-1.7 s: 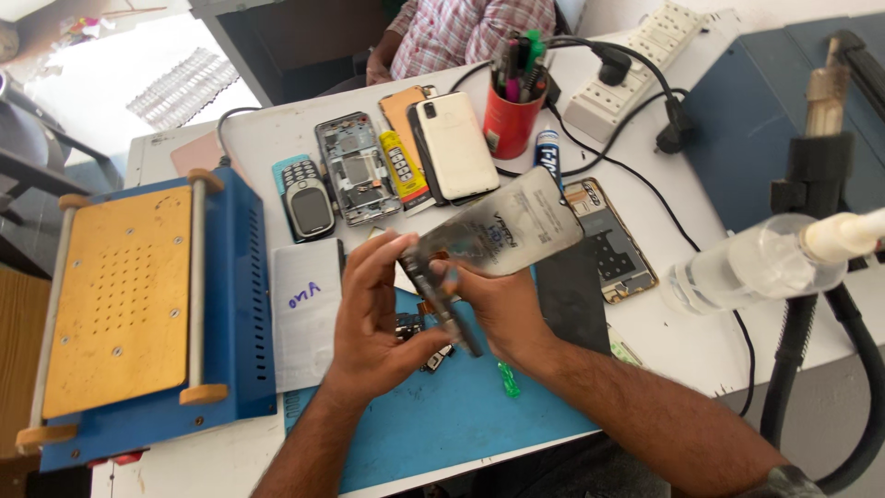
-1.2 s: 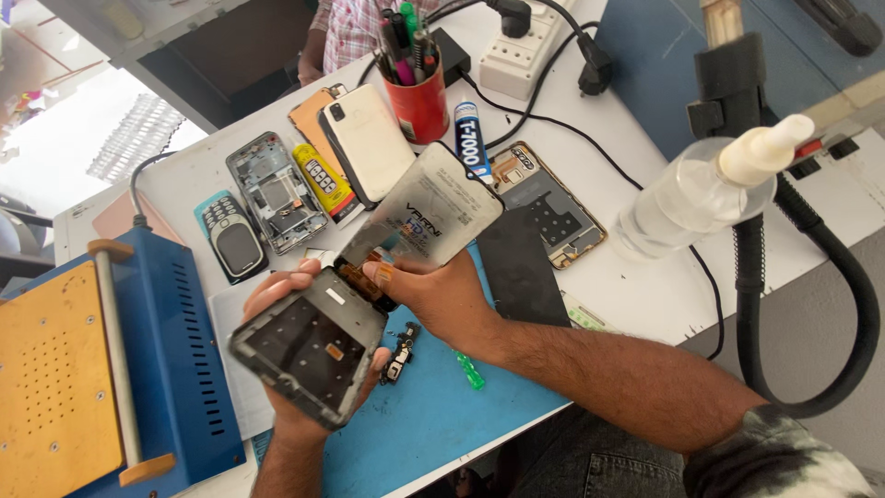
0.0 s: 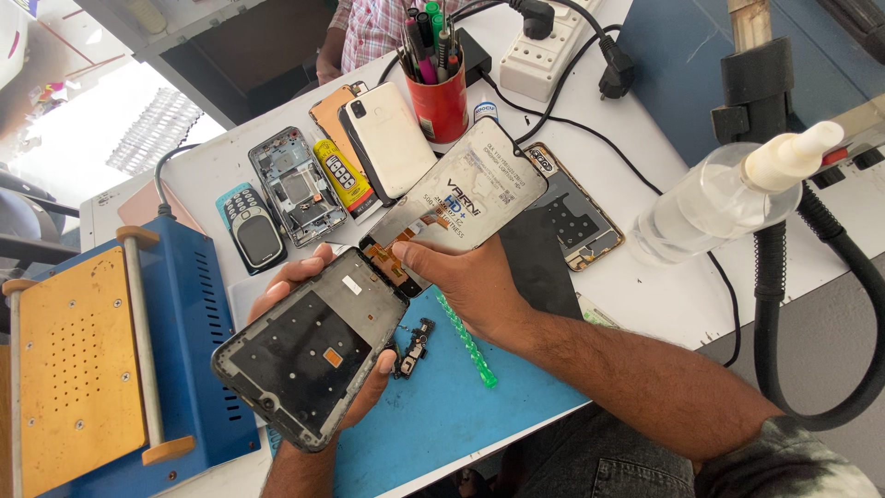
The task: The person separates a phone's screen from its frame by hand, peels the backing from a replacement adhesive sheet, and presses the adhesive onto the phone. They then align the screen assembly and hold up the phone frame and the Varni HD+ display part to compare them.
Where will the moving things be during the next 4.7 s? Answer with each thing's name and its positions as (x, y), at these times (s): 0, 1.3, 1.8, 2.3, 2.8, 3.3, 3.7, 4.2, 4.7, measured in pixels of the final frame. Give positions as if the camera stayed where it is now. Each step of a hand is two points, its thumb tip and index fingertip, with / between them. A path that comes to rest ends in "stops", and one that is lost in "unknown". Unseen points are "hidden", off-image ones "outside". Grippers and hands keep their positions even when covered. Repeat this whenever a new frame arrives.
dark phone frame: (310, 349) (461, 166) (451, 187) (444, 192) (442, 196) (411, 266) (358, 309) (337, 317) (315, 323)
Varni HD+ display panel: (456, 203) hidden (512, 131) (512, 136) (511, 135) (447, 200) (463, 196) (465, 190) (469, 191)
left hand: (395, 352)/(294, 283) outside (141, 492)/(87, 482) (137, 493)/(74, 488) (405, 387)/(303, 304) (436, 303)/(357, 222) (414, 315)/(352, 232) (392, 321)/(326, 236) (377, 307)/(332, 247)
right hand: (406, 252)/(400, 230) (422, 208)/(430, 182) (420, 223)/(422, 198) (410, 239)/(413, 208) (406, 235)/(407, 210) (402, 274)/(393, 239) (406, 241)/(408, 233) (408, 239)/(406, 227) (410, 239)/(408, 226)

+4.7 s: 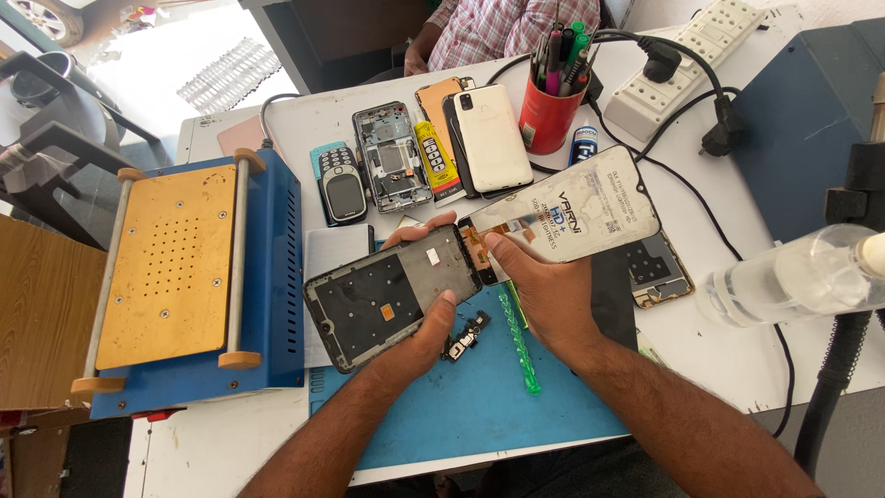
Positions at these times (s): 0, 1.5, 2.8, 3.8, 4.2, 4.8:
dark phone frame: (393, 296) (385, 285) (370, 285) (297, 262) (322, 267) (323, 270)
Varni HD+ display panel: (561, 216) (560, 214) (575, 203) (559, 259) (540, 286) (537, 291)
left hand: (449, 297)/(429, 233) (438, 292)/(424, 225) (431, 290)/(412, 220) (357, 263)/(340, 186) (389, 273)/(381, 199) (389, 279)/(384, 203)
right hand: (494, 244)/(492, 231) (498, 235)/(509, 210) (512, 230)/(531, 194) (532, 304)/(515, 253) (525, 339)/(503, 287) (518, 347)/(498, 285)

